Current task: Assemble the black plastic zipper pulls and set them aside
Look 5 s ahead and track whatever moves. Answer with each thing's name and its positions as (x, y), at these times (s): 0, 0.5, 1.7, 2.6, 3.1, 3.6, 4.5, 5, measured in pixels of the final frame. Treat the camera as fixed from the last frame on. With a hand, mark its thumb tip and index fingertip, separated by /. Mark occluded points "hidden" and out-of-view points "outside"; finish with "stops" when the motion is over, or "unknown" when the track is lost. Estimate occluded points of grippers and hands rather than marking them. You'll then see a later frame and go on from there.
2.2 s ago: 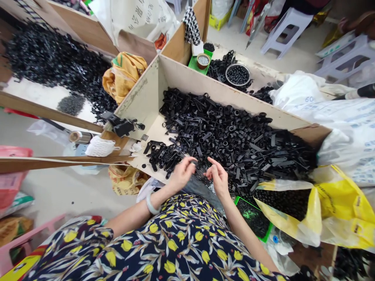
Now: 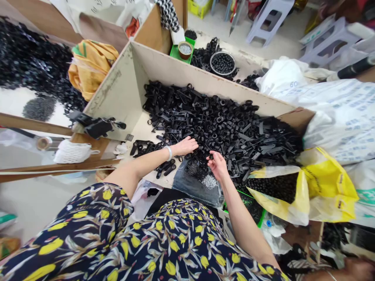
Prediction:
black plastic zipper pull: hidden (207, 156) (196, 177) hidden hidden hidden hidden hidden
black plastic zipper pull: hidden hidden hidden hidden hidden (199, 150) (205, 165) (193, 177)
left hand: (194, 152)/(196, 150) (214, 148)/(217, 152) (197, 174)/(200, 175) (162, 155)/(160, 147) (182, 155)/(184, 156) (203, 152)/(203, 148) (207, 168)/(209, 166) (201, 178)/(201, 179)
right hand: (214, 153)/(212, 153) (216, 156)/(218, 147) (197, 183)/(194, 174) (198, 157)/(196, 157) (191, 152)/(193, 150) (212, 149)/(209, 144) (209, 169)/(207, 160) (201, 181)/(196, 174)

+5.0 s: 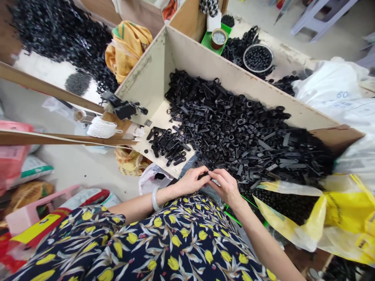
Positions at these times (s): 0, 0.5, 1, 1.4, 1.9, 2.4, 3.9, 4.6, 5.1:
black plastic zipper pull: hidden hidden (201, 140) (201, 141) (199, 147) (207, 157) (184, 153) (172, 139) hidden
black plastic zipper pull: hidden hidden hidden hidden hidden hidden hidden (203, 132) (208, 144)
right hand: (210, 181)/(207, 173) (202, 152)/(204, 144) (205, 141)/(206, 142) (210, 138)/(210, 139) (211, 140)/(211, 140) (213, 158)/(214, 148) (186, 152)/(184, 148) (203, 135)/(206, 134) (210, 146)/(211, 146)

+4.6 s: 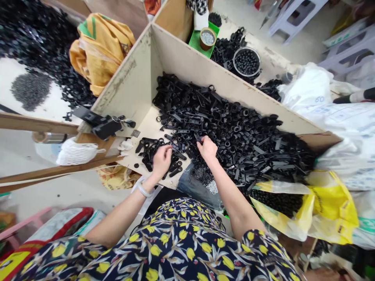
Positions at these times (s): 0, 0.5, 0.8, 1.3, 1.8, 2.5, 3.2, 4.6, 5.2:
black plastic zipper pull: (199, 140) (204, 152) (199, 152) (197, 157) (205, 168) (207, 183) (207, 178) hidden hidden
left hand: (172, 151)/(172, 148) (207, 148)/(209, 153) (206, 150)/(205, 149) (201, 151)/(203, 150) (211, 160)/(212, 166) (213, 178)/(212, 181) (212, 181)/(212, 185) (174, 149)/(175, 149) (193, 137)/(191, 141)
right hand: (198, 143)/(201, 141) (208, 154)/(208, 154) (211, 137)/(212, 136) (214, 140)/(210, 138) (214, 164)/(213, 156) (216, 182)/(214, 172) (214, 184)/(209, 176) (184, 151)/(186, 153) (196, 146)/(195, 147)

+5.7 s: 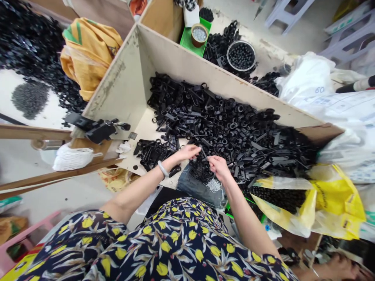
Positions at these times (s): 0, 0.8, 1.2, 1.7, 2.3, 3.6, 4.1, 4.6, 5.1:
black plastic zipper pull: (197, 153) (196, 165) (208, 167) (209, 176) (207, 182) hidden hidden hidden hidden
black plastic zipper pull: hidden hidden hidden hidden hidden hidden (208, 148) (212, 173) (207, 182)
left hand: (200, 147)/(199, 152) (202, 162)/(203, 157) (215, 170)/(215, 166) (213, 180)/(214, 179) (209, 184)/(212, 181) (208, 145)/(208, 146) (210, 149)/(211, 145) (214, 178)/(218, 172) (209, 184)/(213, 180)
right hand: (205, 156)/(207, 162) (210, 150)/(210, 150) (217, 169)/(219, 164) (215, 181)/(213, 172) (212, 188)/(210, 176) (212, 143)/(212, 145) (223, 150)/(223, 149) (218, 177)/(216, 168) (212, 189)/(209, 179)

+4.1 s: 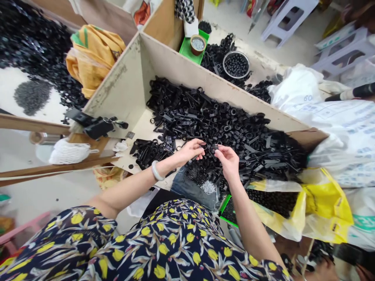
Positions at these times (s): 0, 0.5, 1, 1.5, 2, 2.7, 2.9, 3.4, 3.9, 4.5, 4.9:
black plastic zipper pull: (202, 148) (203, 171) (198, 179) (144, 161) hidden hidden hidden hidden hidden hidden hidden
black plastic zipper pull: hidden hidden hidden hidden hidden (187, 152) (185, 152) (203, 170) (210, 181) (201, 185) (180, 176)
left hand: (203, 149)/(205, 145) (205, 175)/(210, 170) (200, 181)/(205, 178) (149, 160)/(150, 157) (176, 157)/(175, 156) (189, 155)/(187, 156) (188, 156)/(188, 156) (204, 166)/(209, 162) (213, 177)/(214, 184) (206, 189)/(211, 183) (177, 176)/(181, 174)
right hand: (216, 150)/(216, 149) (209, 174)/(207, 165) (203, 186)/(199, 175) (195, 164)/(194, 159) (198, 148)/(200, 149) (204, 151)/(205, 149) (204, 156)/(205, 154) (216, 169)/(214, 162) (220, 183)/(214, 178) (212, 190)/(201, 185) (198, 177)/(193, 171)

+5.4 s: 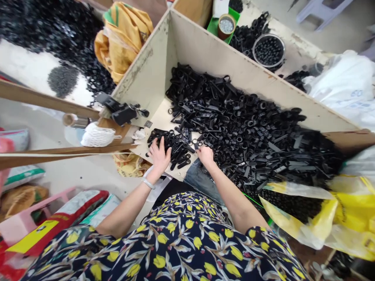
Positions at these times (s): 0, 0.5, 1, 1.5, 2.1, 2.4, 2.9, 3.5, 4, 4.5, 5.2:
black plastic zipper pull: (196, 144) (198, 149) (202, 156) (211, 155) (227, 176) (227, 181) (223, 184) (220, 185) (219, 183) (218, 183) (188, 153)
left hand: (171, 148)/(166, 139) (202, 153)/(201, 152) (203, 151)/(203, 151) (211, 154)/(213, 152) (227, 178)/(231, 174) (231, 186)/(233, 177) (225, 189)/(228, 179) (223, 191)/(227, 181) (224, 187)/(226, 178) (224, 189)/(229, 182) (192, 160)/(193, 153)
right hand: (196, 151)/(198, 152) (202, 156)/(201, 157) (218, 148)/(221, 145) (221, 155)/(221, 152) (237, 181)/(231, 175) (239, 185)/(233, 179) (232, 188)/(227, 180) (227, 189)/(224, 178) (230, 188)/(227, 180) (229, 189)/(227, 179) (212, 156)/(210, 154)

